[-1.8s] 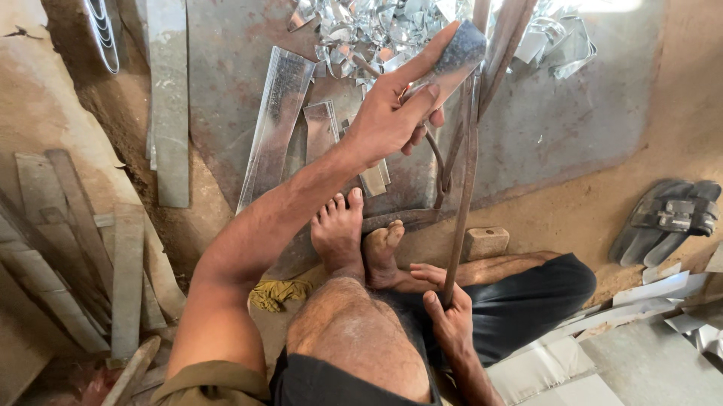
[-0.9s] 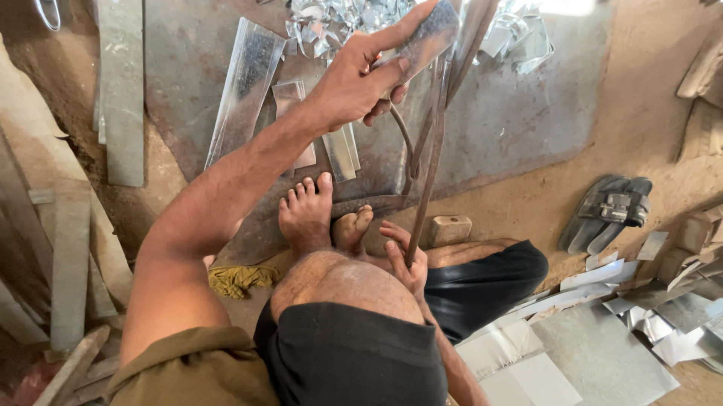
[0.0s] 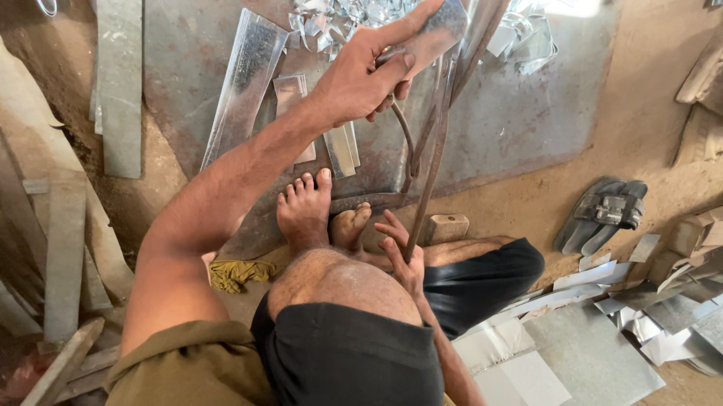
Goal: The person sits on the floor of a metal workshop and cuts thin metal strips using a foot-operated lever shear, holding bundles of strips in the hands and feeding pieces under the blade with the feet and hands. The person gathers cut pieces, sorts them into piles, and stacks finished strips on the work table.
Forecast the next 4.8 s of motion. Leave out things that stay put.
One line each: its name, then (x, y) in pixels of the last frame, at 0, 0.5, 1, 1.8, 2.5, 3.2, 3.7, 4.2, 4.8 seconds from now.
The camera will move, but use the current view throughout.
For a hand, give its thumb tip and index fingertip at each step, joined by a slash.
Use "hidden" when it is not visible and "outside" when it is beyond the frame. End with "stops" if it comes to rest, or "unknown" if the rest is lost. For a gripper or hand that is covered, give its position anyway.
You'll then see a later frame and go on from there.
bundle of short shiny metal strips: (427, 43) (376, 72) (340, 167) (318, 180) (283, 184) (164, 140) (252, 122) (319, 89) (436, 31)
thin stack of short metal strips: hidden hidden hidden hidden hidden (226, 130) (227, 107) stops
left hand: (410, 58)/(437, 2) (370, 106)/(368, 24) (328, 219)/(348, 142) (314, 211)/(330, 144) (277, 200)/(278, 145) (183, 158)/(139, 104) (267, 149)/(243, 80) outside (419, 26)/outside
right hand: (389, 240)/(379, 227) (390, 244)/(433, 206) (325, 185)/(349, 123) (313, 185)/(331, 128) (286, 177)/(287, 131) (219, 115)/(227, 91) (267, 193)/(274, 158) outside (398, 132)/(473, 75)

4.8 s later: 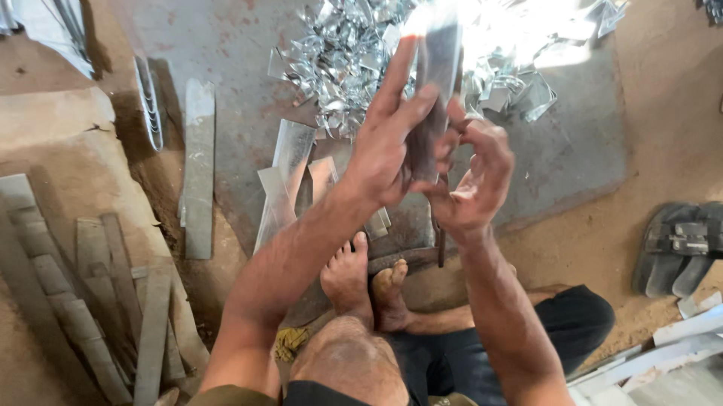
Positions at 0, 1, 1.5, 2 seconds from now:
bundle of short shiny metal strips: (434, 96) (418, 112) (426, 116) (435, 114)
long-handled iron lever shear: (443, 214) (459, 175) (460, 174) (464, 172)
left hand: (418, 95)/(412, 51) (409, 130)/(412, 82) (415, 128)/(421, 87) (423, 127)/(427, 88)
right hand: (415, 188)/(477, 125) (420, 310)/(421, 295) (430, 303)/(428, 280) (433, 292)/(431, 268)

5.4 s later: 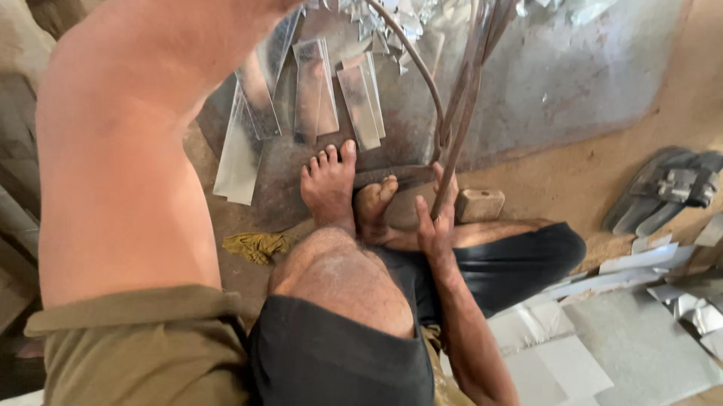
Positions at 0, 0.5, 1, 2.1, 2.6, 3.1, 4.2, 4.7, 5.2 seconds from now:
thin stack of short metal strips: (260, 101) (260, 101) (260, 101) (358, 65) (363, 36) hidden outside outside outside
long-handled iron lever shear: (471, 90) (464, 80) (477, 81) (464, 26) (464, 26) (464, 26) (471, 39) (471, 63) (473, 63)
right hand: (418, 200)/(438, 169) (419, 181)/(457, 156) (421, 178)/(445, 156) (347, 152)/(369, 110) (360, 130)/(376, 91) outside (415, 189)/(451, 156) (405, 221)/(405, 205) (412, 202)/(420, 174)

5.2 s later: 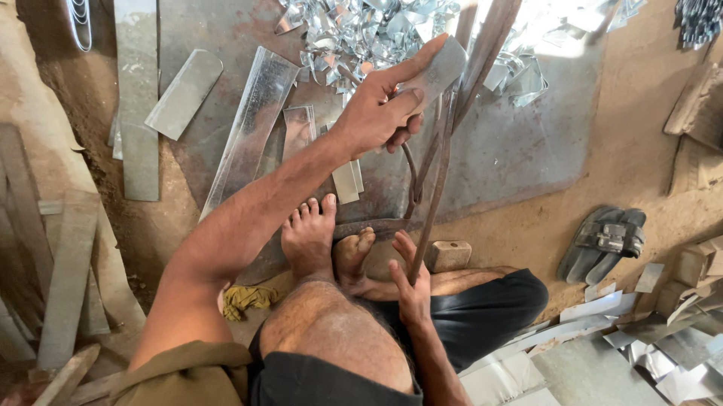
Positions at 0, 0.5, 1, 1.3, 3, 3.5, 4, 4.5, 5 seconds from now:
bundle of short shiny metal strips: (185, 94) (185, 94) (185, 94) (185, 94) (185, 94) (185, 94) (185, 94) (185, 94) (206, 74)
thin stack of short metal strips: (429, 77) (425, 86) (425, 74) (445, 66) hidden hidden hidden (190, 73) hidden
long-handled iron lever shear: (444, 141) (445, 138) (450, 135) (450, 144) (463, 161) (464, 158) (446, 152) stops
left hand: (418, 96)/(442, 41) (420, 94)/(449, 36) (416, 87)/(453, 28) (432, 87)/(429, 50) unknown
right hand: (393, 265)/(399, 237) (399, 250)/(396, 234) (402, 252)/(394, 235) (403, 255)/(393, 240) (403, 268)/(400, 243) (396, 253)/(419, 226) (408, 236)/(433, 216) (410, 234)/(427, 218) (410, 234)/(425, 219)

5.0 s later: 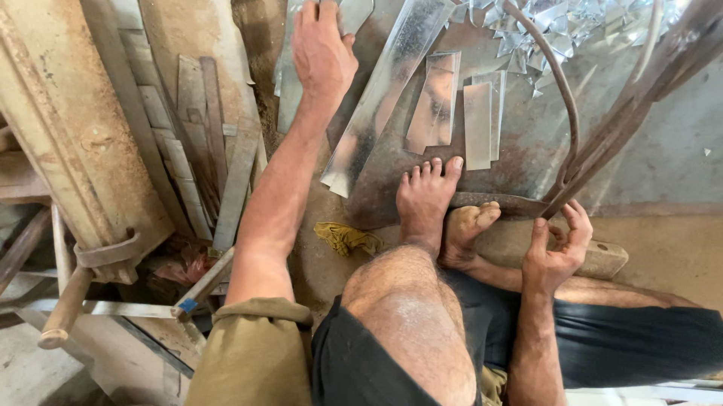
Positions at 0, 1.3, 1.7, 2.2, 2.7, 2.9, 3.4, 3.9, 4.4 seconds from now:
bundle of short shiny metal strips: (354, 14) (503, 169) (503, 179) (510, 180) (508, 157) (514, 153) (517, 153) (520, 150) (505, 127)
left hand: (351, 34)/outside (497, 202)/(530, 132) (493, 213)/(521, 149) (502, 208)/(539, 147) (508, 184)/(532, 121) (513, 184)/(537, 119) (514, 183)/(539, 116) (518, 184)/(545, 114) (506, 151)/(500, 117)
right hand: (539, 218)/(565, 205) (514, 195)/(555, 134) (496, 191)/(542, 136) (506, 184)/(551, 128) (485, 229)/(526, 205) (489, 231)/(535, 200) (490, 224)/(527, 202) (493, 216)/(514, 205) (542, 214)/(551, 218)

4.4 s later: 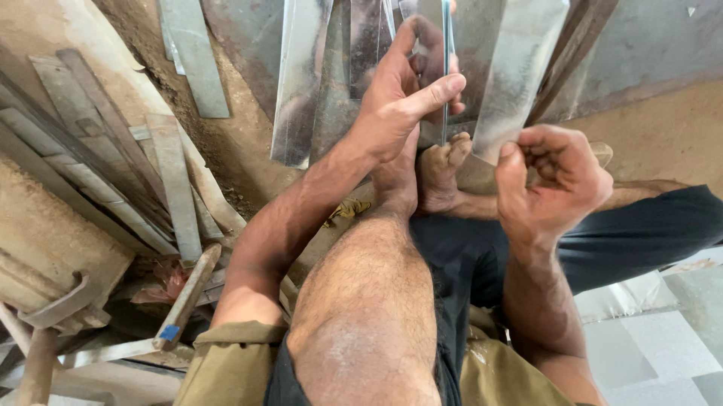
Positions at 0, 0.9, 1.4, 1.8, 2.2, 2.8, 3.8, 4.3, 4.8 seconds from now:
bundle of short shiny metal strips: (441, 65) (439, 79) (433, 81) (431, 80) (431, 82) (424, 83) (417, 83) hidden hidden
left hand: (458, 80)/(445, 38) (454, 109)/(459, 5) (451, 112)/(459, 10) (451, 114)/(454, 19) (447, 118)/(455, 21) (442, 105)/(446, 17) (436, 95)/(438, 18) outside unknown
right hand: (510, 143)/(520, 145) (430, 169)/(450, 125) (428, 170)/(452, 111) (423, 166)/(443, 113) (424, 166)/(443, 111) (415, 175)/(436, 109) (407, 158)/(430, 114) (429, 136)/(440, 103) (435, 128)/(445, 98)

